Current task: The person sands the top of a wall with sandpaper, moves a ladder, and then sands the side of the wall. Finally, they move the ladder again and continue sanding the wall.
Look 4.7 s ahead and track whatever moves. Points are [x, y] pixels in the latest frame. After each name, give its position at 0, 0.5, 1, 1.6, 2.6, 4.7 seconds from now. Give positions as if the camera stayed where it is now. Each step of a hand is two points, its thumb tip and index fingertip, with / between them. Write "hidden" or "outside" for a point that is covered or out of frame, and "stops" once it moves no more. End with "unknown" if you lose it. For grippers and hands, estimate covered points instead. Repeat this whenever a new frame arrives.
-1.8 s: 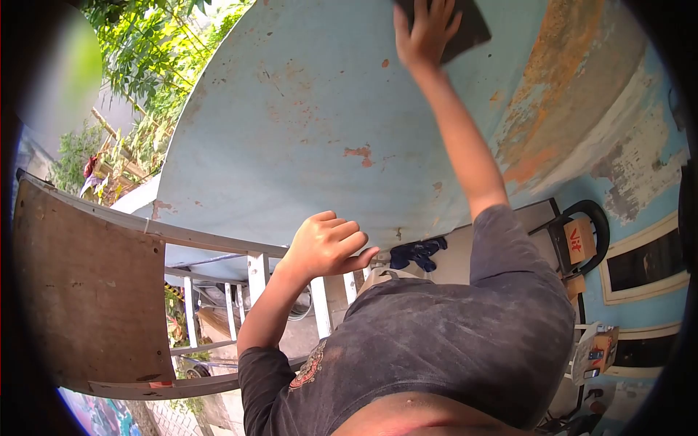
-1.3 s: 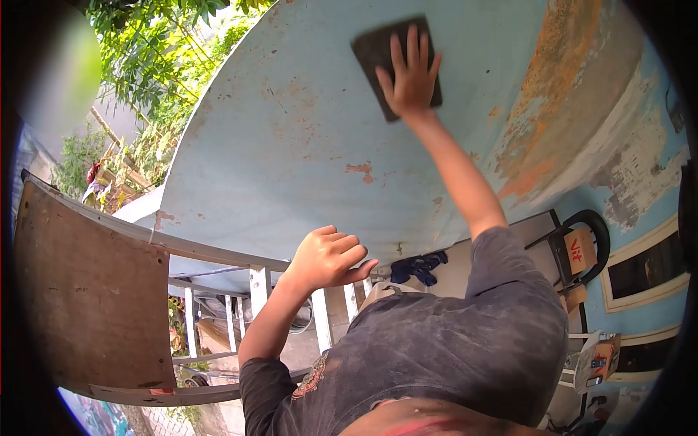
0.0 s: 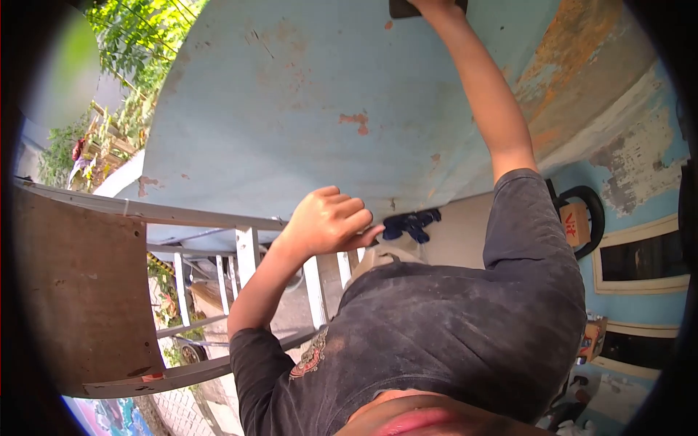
dark sandpaper sheet: hidden hidden hidden [478, 73] [408, 98] [292, 10]

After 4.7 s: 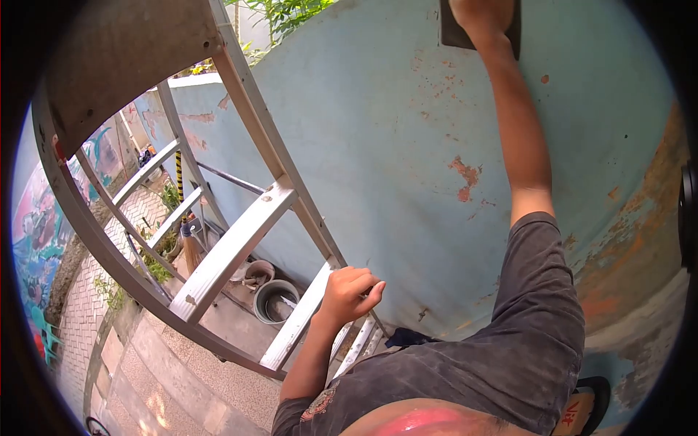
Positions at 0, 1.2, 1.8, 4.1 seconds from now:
dark sandpaper sheet: [480, 16] [341, 62] [434, 95] hidden
left hand: [381, 285]/[374, 288] [391, 304]/[384, 305] [413, 300]/[405, 301] unknown
right hand: outside [313, 74]/[303, 51] [412, 109]/[395, 82] unknown

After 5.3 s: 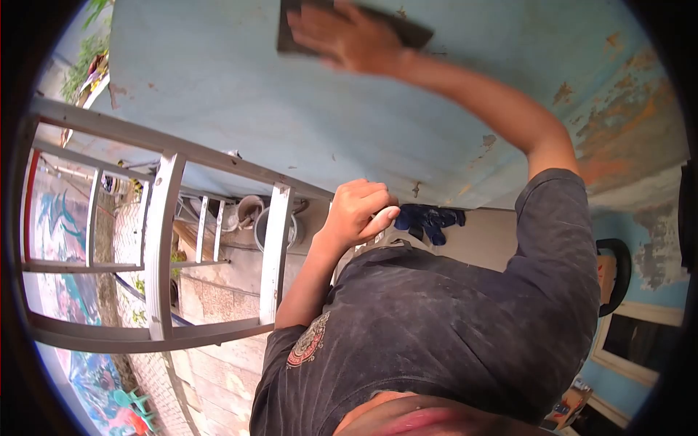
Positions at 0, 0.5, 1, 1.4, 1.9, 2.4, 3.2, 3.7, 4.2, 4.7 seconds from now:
dark sandpaper sheet: [349, 29] [306, 109] [219, 7] [231, 26] [253, 87] [298, 85] [396, 92] [358, 16] [326, 74] [341, 146]
left hand: [401, 208]/[389, 208] [378, 213]/[369, 212] [363, 207]/[359, 208] [354, 217]/[351, 217] [363, 223]/[359, 222] unknown
right hand: [325, 59]/[295, 35] [299, 118]/[275, 116] [153, 8]/outside [231, 57]/[204, 49] [249, 103]/[221, 95] unknown

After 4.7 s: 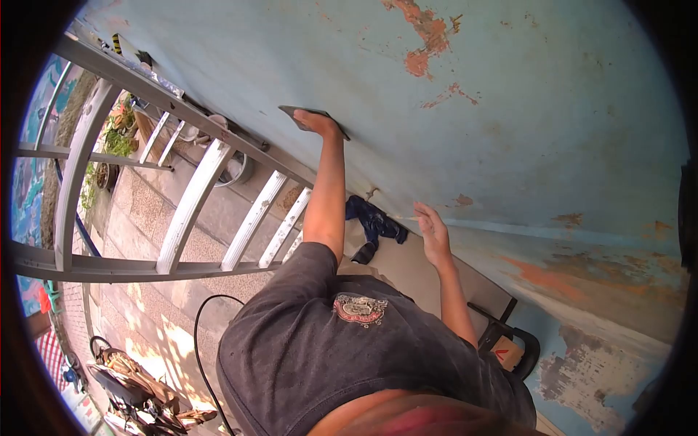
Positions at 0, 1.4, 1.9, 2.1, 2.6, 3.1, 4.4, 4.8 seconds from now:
dark sandpaper sheet: [314, 121] [362, 132] [381, 147] [389, 153] [551, 167] [583, 211] [535, 209] [425, 201]
left hand: [291, 105]/[289, 91] [358, 124]/[340, 114] [573, 112]/[565, 57] [386, 141]/[365, 133] [564, 140]/[557, 96] [601, 192]/[593, 156] [540, 204]/[517, 174] [425, 193]/[404, 184]
right hand: [420, 218]/[418, 204] [459, 253]/[459, 238] [472, 265]/[468, 250] [467, 260]/[464, 246] [457, 252]/[453, 237] [482, 274]/[476, 260] [497, 282]/[491, 267] [494, 277]/[489, 266]

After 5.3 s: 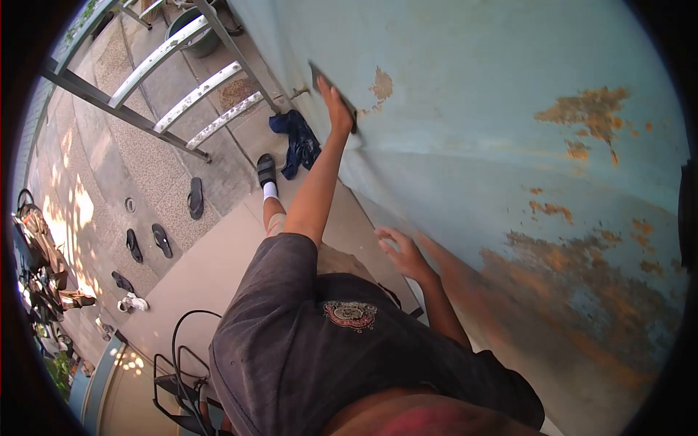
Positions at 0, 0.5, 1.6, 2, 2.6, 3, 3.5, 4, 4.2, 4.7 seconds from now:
dark sandpaper sheet: [334, 98] [342, 108] [360, 55] [344, 12] [321, 35] hidden hidden outside outside outside
left hand: [333, 89]/[321, 77] [329, 89]/[330, 88] [369, 59]/[346, 33] [354, 8]/outside [323, 25]/[309, 17] unknown
right hand: [381, 244]/[379, 230] [377, 233]/[375, 220] [372, 232]/[373, 217] [364, 230]/[363, 215] [358, 222]/[359, 208] [371, 183]/[375, 163] [368, 148]/[387, 131] [318, 324]/[343, 313] [299, 358]/[322, 349] [267, 396]/[286, 391]

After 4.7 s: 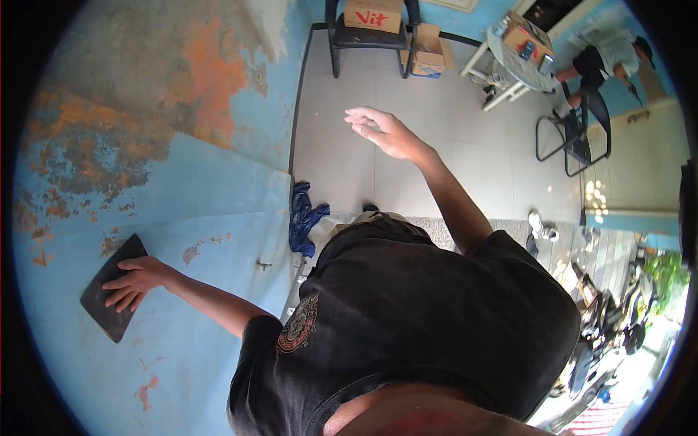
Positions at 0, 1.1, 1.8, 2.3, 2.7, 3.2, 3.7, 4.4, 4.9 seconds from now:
dark sandpaper sheet: [117, 288] [161, 346] [160, 373] [115, 423] outside outside hidden hidden outside
left hand: [118, 264]/[103, 287] [154, 336]/[153, 356] [151, 370]/[155, 386] unknown
right hand: [355, 130]/[347, 116] [301, 150]/[295, 139] [239, 192]/[231, 188] [219, 260]/[214, 256] [206, 287]/[202, 282] [219, 334]/[214, 330] [217, 363]/[212, 360] [211, 352]/[206, 346] [217, 327]/[213, 322]

